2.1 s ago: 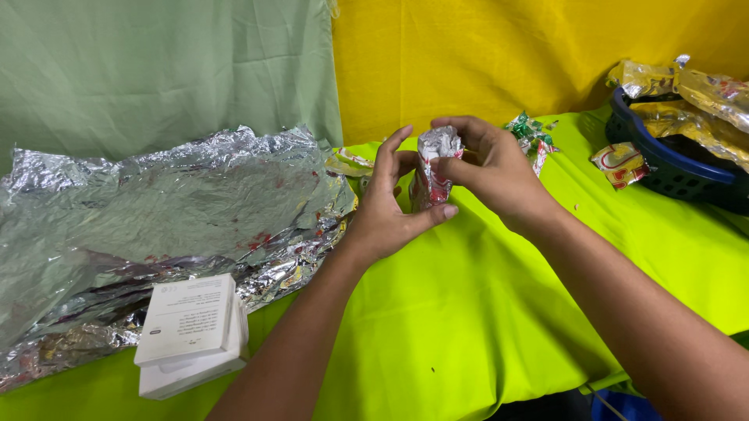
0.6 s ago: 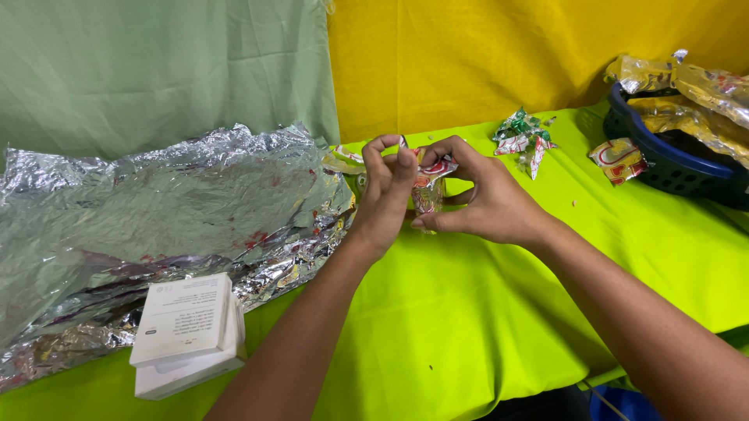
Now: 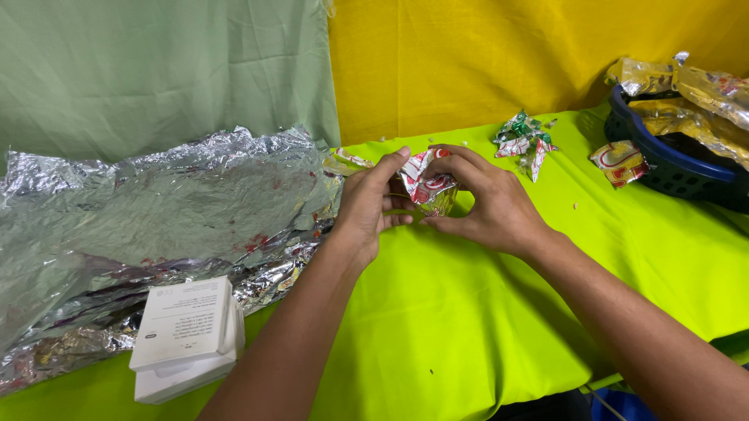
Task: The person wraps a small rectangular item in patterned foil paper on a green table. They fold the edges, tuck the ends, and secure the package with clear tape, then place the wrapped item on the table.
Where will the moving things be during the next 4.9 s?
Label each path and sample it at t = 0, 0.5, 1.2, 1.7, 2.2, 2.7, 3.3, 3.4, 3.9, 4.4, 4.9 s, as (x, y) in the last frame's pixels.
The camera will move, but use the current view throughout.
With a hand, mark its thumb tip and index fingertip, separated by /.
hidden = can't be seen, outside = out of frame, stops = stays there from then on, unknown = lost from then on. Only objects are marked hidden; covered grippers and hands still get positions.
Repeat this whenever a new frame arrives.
small box wrapped in red patterned foil: (429, 184) (432, 184) (435, 174) (434, 183) (432, 197) (427, 202) (430, 198) (429, 197) (414, 197) (428, 233) (410, 192)
left hand: (401, 160)/(408, 179) (410, 165)/(410, 184) (426, 167)/(425, 180) (429, 169)/(436, 180) (418, 182)/(431, 193) (427, 189)/(432, 200) (425, 193)/(431, 192) (426, 193)/(428, 191) (414, 196)/(390, 186) (434, 250)/(414, 213) (413, 185)/(400, 176)
right hand: (431, 224)/(432, 168) (433, 222)/(435, 170) (433, 217)/(441, 165) (432, 226)/(440, 172) (434, 240)/(435, 183) (433, 239)/(438, 207) (435, 239)/(441, 202) (433, 238)/(446, 192) (454, 185)/(447, 135) (404, 194)/(386, 181) (419, 144)/(419, 140)

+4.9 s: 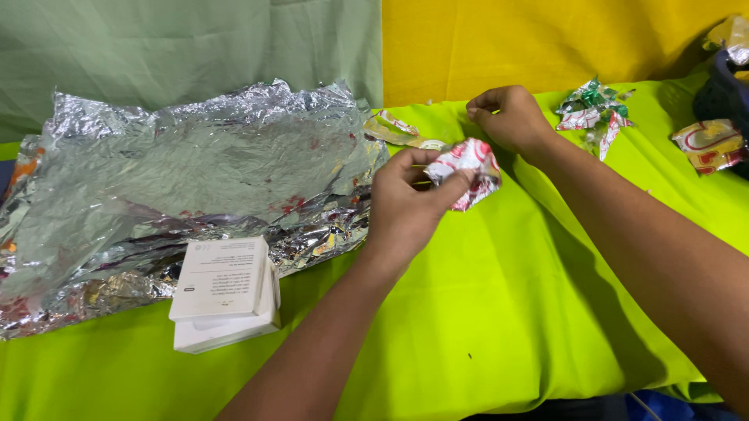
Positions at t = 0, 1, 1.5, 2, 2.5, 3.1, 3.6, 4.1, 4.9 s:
small box wrapped in red patterned foil: (466, 173) (432, 153) (433, 152) (435, 155) (435, 158) stops
piece of clear tape: hidden hidden hidden hidden (486, 53) (463, 134) hidden hidden hidden
left hand: (472, 165)/(455, 153) (432, 149)/(430, 151) (433, 150)/(431, 152) (434, 151)/(433, 154) (437, 156)/(424, 162) (435, 155)/(424, 167) (436, 159)/(430, 167) (438, 155)/(428, 168) (437, 152)/(422, 158)
right hand: (472, 115)/(472, 110) (458, 124)/(452, 114) (451, 135)/(446, 122) (482, 89)/(479, 97) (508, 43)/(504, 51) (487, 96)/(485, 105) (457, 169)/(457, 157) (461, 174)/(457, 157) (463, 195)/(450, 177)

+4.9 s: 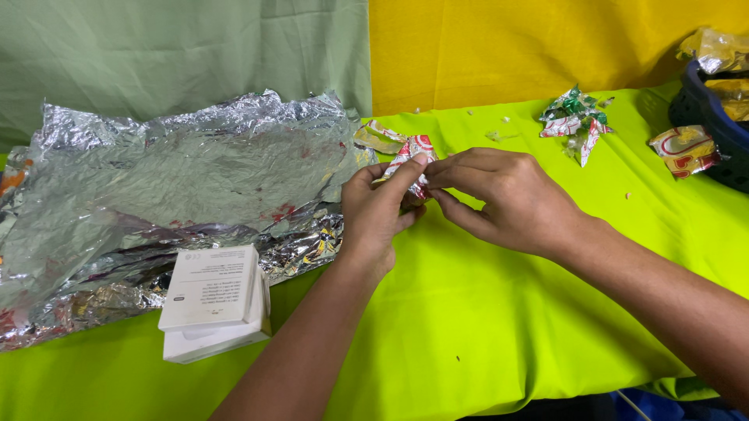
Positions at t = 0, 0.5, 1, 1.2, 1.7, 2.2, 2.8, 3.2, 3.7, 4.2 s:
small box wrapped in red patterned foil: (413, 167) (400, 152) (407, 160) (408, 161) (415, 169) (433, 166) (430, 167) (432, 167) (438, 176) (451, 168)
left hand: (420, 159)/(406, 165) (396, 143)/(365, 122) (407, 149)/(376, 127) (407, 154)/(378, 128) (422, 151)/(403, 132) (415, 154)/(406, 135) (420, 159)/(411, 138) (423, 165)/(410, 140) (429, 175)/(411, 152) (410, 170)/(427, 140)
right hand: (444, 201)/(431, 183) (465, 150)/(464, 150) (436, 158)/(438, 159) (440, 159)/(440, 162) (449, 163)/(444, 162) (471, 156)/(461, 151) (464, 156)/(456, 154) (461, 159)/(457, 160) (462, 165)/(465, 154) (495, 147)/(480, 144)

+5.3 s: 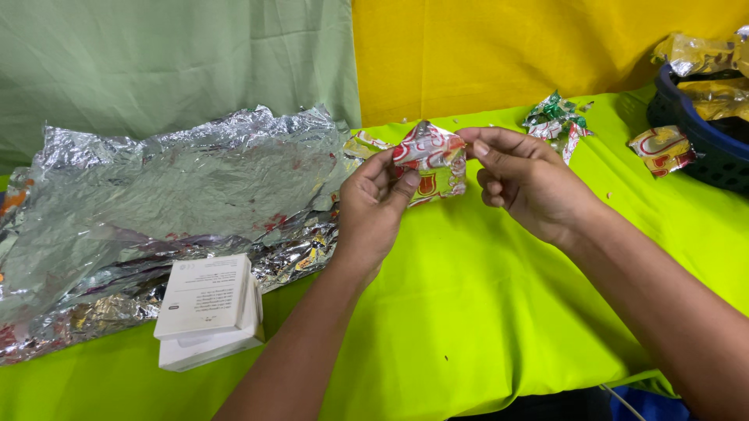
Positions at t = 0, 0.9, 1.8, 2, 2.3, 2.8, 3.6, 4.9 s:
small box wrapped in red patterned foil: (429, 164) (440, 198) (437, 184) (434, 183) (432, 192) (445, 194) (471, 200) (471, 200)
roll of clear tape: hidden (408, 161) hidden hidden hidden hidden (408, 166) (434, 147)
red pencil: hidden hidden hidden hidden hidden hidden (525, 186) (491, 133)
left hand: (417, 173)/(413, 148) (406, 175)/(396, 149) (422, 168)/(402, 150) (429, 172)/(417, 163) (424, 172)/(420, 165) (423, 170)/(421, 150) (414, 193)/(400, 161) (425, 130)/(427, 141)
right hand: (475, 154)/(459, 142) (454, 201)/(436, 173) (445, 180)/(439, 167) (441, 184)/(436, 170) (437, 188)/(432, 176) (447, 186)/(447, 177) (519, 185)/(537, 171) (438, 165)/(445, 171)

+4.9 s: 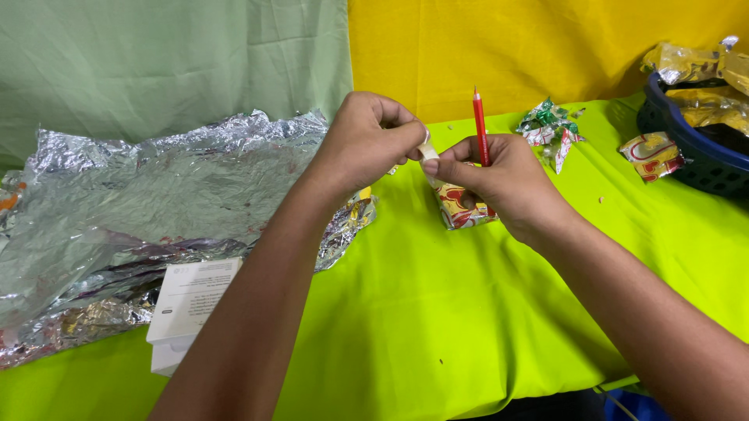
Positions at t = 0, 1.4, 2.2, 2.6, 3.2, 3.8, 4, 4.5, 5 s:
small box wrapped in red patterned foil: (461, 199) (461, 199) (461, 199) (461, 199) (461, 199) (461, 199) (461, 199) (462, 190) (466, 182)
roll of clear tape: (426, 149) (408, 174) (418, 162) (428, 162) (443, 162) (411, 163) (402, 163) (380, 164) hidden
red pencil: (481, 134) (469, 149) (436, 143) (438, 98) (510, 164) hidden hidden hidden hidden
piece of clear tape: hidden hidden hidden hidden hidden (450, 114) (471, 112) (484, 116) hidden
left hand: (417, 131)/(420, 143) (374, 87)/(378, 92) (421, 93)/(422, 102) (473, 118)/(476, 125) (419, 84)/(426, 92) (445, 112)/(431, 120) (455, 131)/(436, 133) (441, 198)/(429, 171) (403, 190)/(403, 173)
right hand: (430, 166)/(437, 172) (449, 169)/(439, 164) (443, 156)/(427, 141) (446, 126)/(430, 126) (517, 170)/(524, 167) (463, 114)/(455, 127) (481, 107)/(479, 114) (455, 195)/(508, 117) (461, 195)/(512, 115)

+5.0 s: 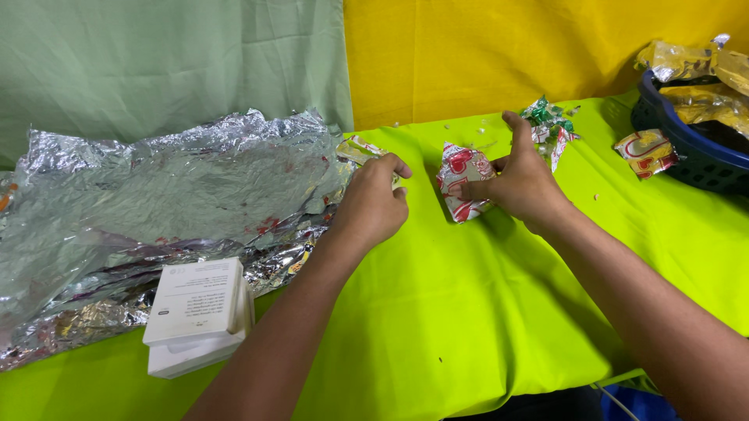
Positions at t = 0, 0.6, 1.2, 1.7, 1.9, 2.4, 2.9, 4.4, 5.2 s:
small box wrapped in red patterned foil: (465, 182) (470, 181) (452, 148) (453, 142) (446, 141) (450, 161) (448, 170) (463, 186) (466, 179)
piece of clear tape: hidden hidden (496, 71) (501, 65) (520, 50) (491, 63) (462, 92) hidden (465, 120)
left hand: (400, 191)/(400, 174) (395, 194)/(385, 167) (450, 157)/(446, 140) (450, 164)/(435, 103) (437, 157)/(427, 99) (436, 176)/(439, 118) (435, 165)/(444, 142) (444, 195)/(452, 162) (438, 177)/(458, 145)
right hand: (458, 196)/(509, 115) (468, 178)/(514, 109) (453, 161)/(515, 73) (457, 165)/(523, 67) (463, 157)/(547, 53) (474, 141)/(515, 55) (480, 179)/(485, 74) (477, 160)/(470, 126) (483, 155)/(485, 120)

